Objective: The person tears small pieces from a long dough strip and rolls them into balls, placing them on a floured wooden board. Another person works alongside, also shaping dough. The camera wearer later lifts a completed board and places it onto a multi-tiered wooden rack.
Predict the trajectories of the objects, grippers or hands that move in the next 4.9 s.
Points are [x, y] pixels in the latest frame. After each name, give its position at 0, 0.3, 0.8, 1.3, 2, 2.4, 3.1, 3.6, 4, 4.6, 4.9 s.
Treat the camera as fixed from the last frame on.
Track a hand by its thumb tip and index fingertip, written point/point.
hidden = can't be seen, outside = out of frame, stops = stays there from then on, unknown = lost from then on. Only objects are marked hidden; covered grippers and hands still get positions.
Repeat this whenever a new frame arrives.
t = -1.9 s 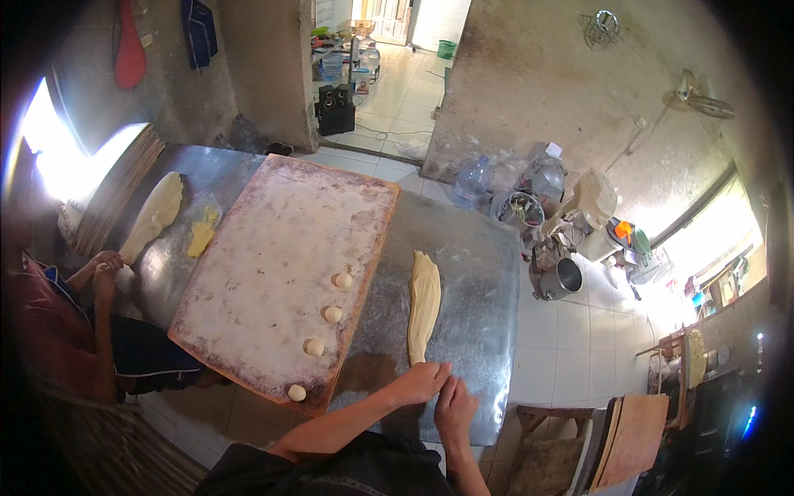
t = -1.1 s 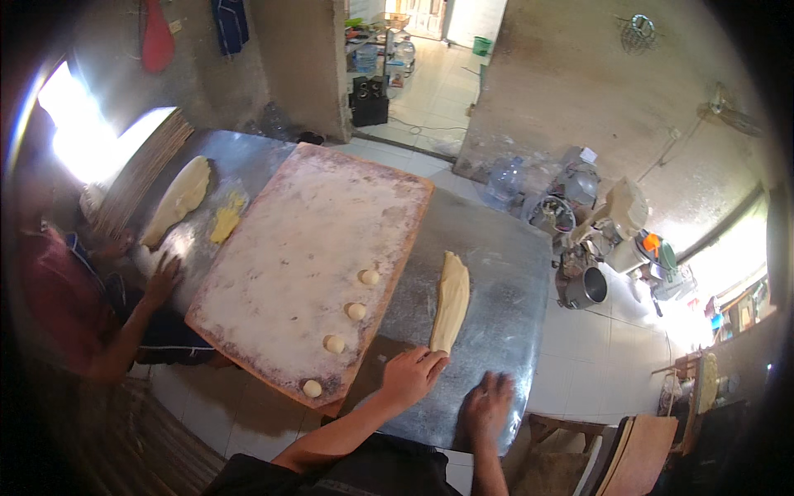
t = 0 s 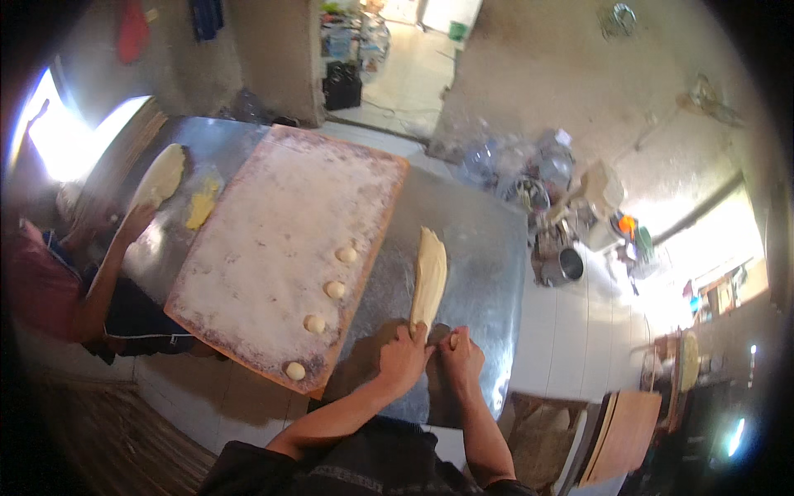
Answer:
long dough strip: [431, 279] [441, 264] [430, 280] [424, 274] [425, 281] [425, 281] [425, 281] [434, 284] [429, 272] stops
small dough ball: [454, 340] [363, 218] [354, 221] stops
small dough ball: hidden hidden hidden hidden hidden hidden [461, 351] [404, 258] [363, 191] stops
left hand: [424, 345]/[415, 330] [418, 344]/[417, 333] [431, 370]/[441, 348] [447, 336]/[429, 344] [394, 306]/[408, 313] [387, 313]/[398, 332] [414, 327]/[401, 317] [422, 323]/[421, 312] [426, 341]/[423, 327] [445, 325]/[423, 331] [427, 340]/[436, 332]
right hand: [447, 331]/[453, 327] [374, 218]/[391, 198] [441, 326]/[422, 330] [446, 370]/[431, 379] [430, 360]/[452, 339] [436, 361]/[453, 340] [474, 354]/[487, 343] [391, 183]/[403, 161] [432, 313]/[411, 320] [438, 371]/[437, 377] [441, 336]/[473, 319]

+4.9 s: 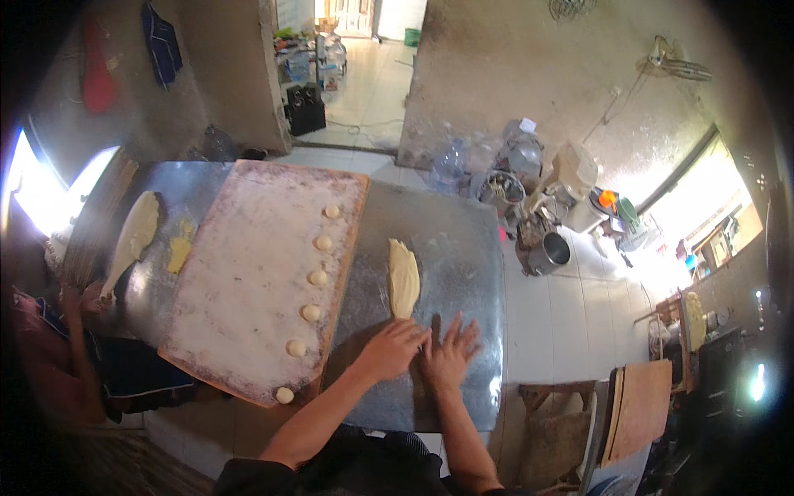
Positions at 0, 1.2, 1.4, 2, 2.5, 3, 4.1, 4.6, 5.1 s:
small dough ball: hidden hidden hidden hidden hidden [429, 274] [336, 183] stops
left hand: [414, 349]/[422, 339] [426, 336]/[415, 339] [419, 343]/[416, 339] [391, 342]/[390, 350] [393, 340]/[391, 347] [423, 320]/[409, 311] [434, 318]/[424, 326] [429, 323]/[425, 341] [424, 320]/[414, 319]
right hand: [429, 343]/[459, 321] [428, 383]/[435, 380] [415, 370]/[427, 350] [423, 350]/[435, 328] [450, 332]/[458, 315] [412, 269]/[418, 263] [431, 328]/[425, 336] [428, 350]/[443, 329] [419, 320]/[409, 342]

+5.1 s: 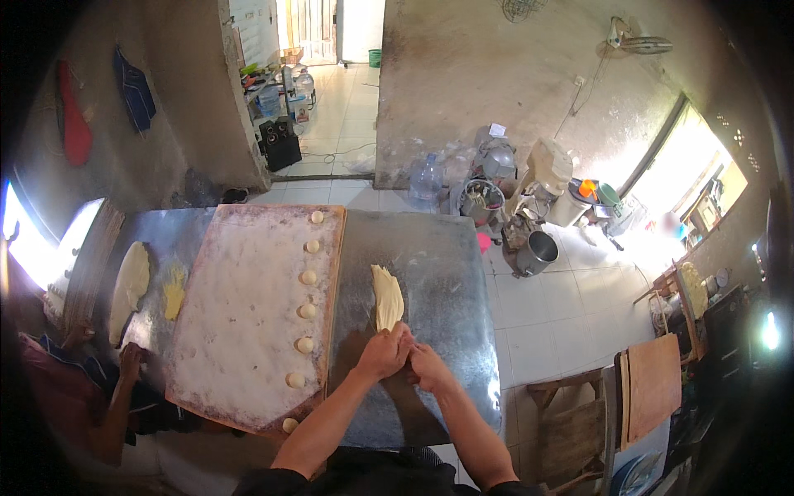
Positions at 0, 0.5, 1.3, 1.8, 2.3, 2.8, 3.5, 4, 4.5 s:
small dough ball: hidden hidden hidden hidden [449, 361] [260, 365] stops
left hand: [415, 337]/[406, 338] [423, 363]/[414, 359] [401, 397]/[394, 397] [390, 385]/[384, 388] [409, 335]/[395, 328] [400, 341]/[391, 335] [429, 343]/[418, 347] [415, 358]/[418, 349] [424, 391]/[422, 388]
right hand: [411, 338]/[404, 361] [432, 387]/[435, 363] [412, 394]/[421, 369] [431, 366]/[439, 345] [450, 358]/[456, 348] [293, 389]/[292, 362] [431, 347]/[421, 362] [420, 372]/[427, 353] [436, 424]/[442, 409]

